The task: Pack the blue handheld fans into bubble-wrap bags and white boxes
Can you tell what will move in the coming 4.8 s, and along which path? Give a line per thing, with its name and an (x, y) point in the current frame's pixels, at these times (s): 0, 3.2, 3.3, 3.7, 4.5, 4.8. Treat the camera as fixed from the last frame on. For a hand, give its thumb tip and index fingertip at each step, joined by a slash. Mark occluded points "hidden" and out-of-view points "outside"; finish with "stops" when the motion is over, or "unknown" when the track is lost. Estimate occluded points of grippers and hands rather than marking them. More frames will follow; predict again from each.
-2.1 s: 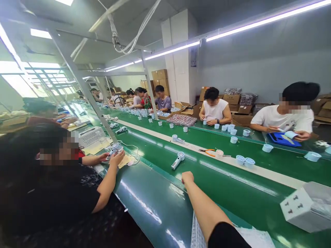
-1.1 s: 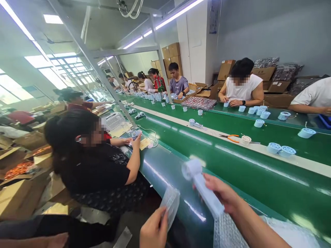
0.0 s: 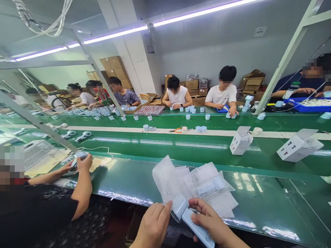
light blue handheld fan: (190, 220) hidden hidden (271, 161) (277, 170) (270, 174)
clear bubble-wrap bag: (169, 182) hidden hidden (273, 159) (277, 168) (271, 173)
small white box: hidden (275, 178) (273, 181) (272, 176) (277, 172) (274, 171)
right hand: (191, 217)/(187, 206) (266, 195)/(263, 182) (263, 193)/(258, 174) (260, 191)/(263, 176) (263, 188)/(261, 171) (259, 186)/(258, 169)

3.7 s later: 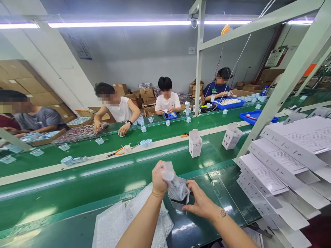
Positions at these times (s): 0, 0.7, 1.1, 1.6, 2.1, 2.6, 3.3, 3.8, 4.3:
light blue handheld fan: (175, 185) (179, 194) (182, 195) (176, 191) (144, 156) (140, 157) hidden hidden hidden
clear bubble-wrap bag: (174, 183) (177, 192) (181, 194) (175, 190) (142, 154) (135, 154) stops
small white box: (179, 200) (184, 193) (182, 193) (176, 187) (144, 157) stops
left hand: (168, 169)/(170, 172) (180, 202)/(182, 192) (176, 201)/(183, 195) (180, 212)/(181, 199) outside outside outside outside outside
right hand: (185, 211)/(186, 192) (187, 206)/(184, 187) (184, 206)/(182, 186) (181, 200)/(181, 180) (147, 163)/(148, 150) (140, 220)/(132, 214) (146, 247)/(136, 243) outside/(99, 231) (84, 238)/(98, 221)

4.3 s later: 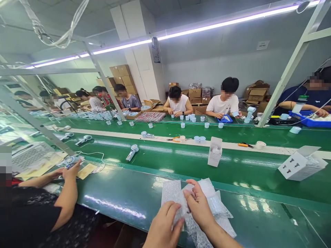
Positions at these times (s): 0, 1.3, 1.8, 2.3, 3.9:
light blue handheld fan: (132, 152) (135, 152) (145, 148) (174, 168) (203, 225)
clear bubble-wrap bag: (185, 209) hidden (198, 165) (191, 183) (190, 198)
left hand: (180, 221)/(180, 209) (134, 156)/(128, 157) (146, 153)/(148, 155) (168, 185)/(169, 174) (184, 198)/(183, 199)

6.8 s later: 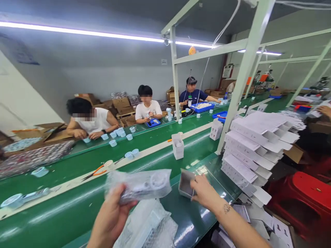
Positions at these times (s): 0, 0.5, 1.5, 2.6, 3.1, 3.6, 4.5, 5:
light blue handheld fan: (143, 187) (166, 177) (171, 190) (118, 177) (100, 195) (113, 181) hidden hidden
clear bubble-wrap bag: (139, 186) (166, 176) (171, 190) (118, 178) (100, 196) (114, 180) (125, 175) (131, 172)
small white box: (187, 185) (170, 193) (169, 189) (120, 178) (101, 198) (117, 183) (140, 170) (140, 170)
clear bubble-wrap bag: hidden hidden hidden (82, 236) (82, 236) (82, 236) outside outside
left hand: (129, 186)/(129, 183) (158, 177)/(160, 179) (171, 203)/(170, 197) unknown
right hand: (194, 200)/(191, 191) (176, 199)/(175, 188) (172, 201)/(173, 182) (124, 183)/(124, 171) (108, 201)/(108, 186) (117, 188)/(117, 173) outside unknown

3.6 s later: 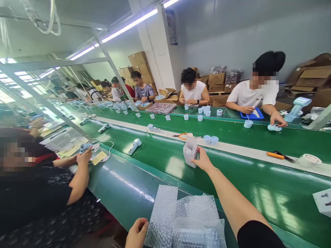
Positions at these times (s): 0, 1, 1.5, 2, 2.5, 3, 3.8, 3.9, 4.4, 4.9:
clear bubble-wrap bag: (191, 151) (201, 154) (206, 155) (206, 155) hidden hidden hidden hidden hidden hidden
small white box: (191, 152) (212, 157) stops
light blue handheld fan: (135, 146) (135, 146) (134, 149) (132, 151) (109, 201) outside outside outside outside outside
clear bubble-wrap bag: (163, 215) (118, 225) (125, 210) (131, 196) (116, 217) (88, 243) outside outside outside outside
left hand: (148, 221)/(149, 224) (137, 202)/(139, 217) (132, 154)/(128, 152) (129, 154)/(131, 155) (104, 215)/(111, 199) outside/(129, 225) outside outside outside outside
right hand: (191, 161)/(196, 147) (147, 226)/(147, 209) unknown

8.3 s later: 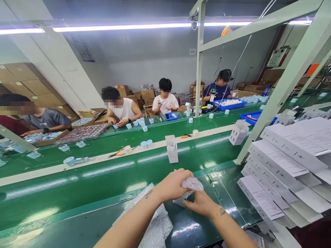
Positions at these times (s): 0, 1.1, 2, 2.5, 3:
light blue handheld fan: (189, 185) (186, 184) (172, 178) (127, 161) (127, 164)
clear bubble-wrap bag: (191, 184) (187, 183) (172, 179) (126, 160) (127, 163)
small white box: (183, 198) (187, 193) (173, 178) (128, 162) (129, 165)
left hand: (189, 190)/(196, 184) (183, 189)/(193, 183) (160, 205)/(164, 201) unknown
right hand: (187, 202)/(184, 184) (187, 201)/(183, 184) (176, 191)/(173, 173) (132, 170)/(132, 157) (142, 173)/(144, 172)

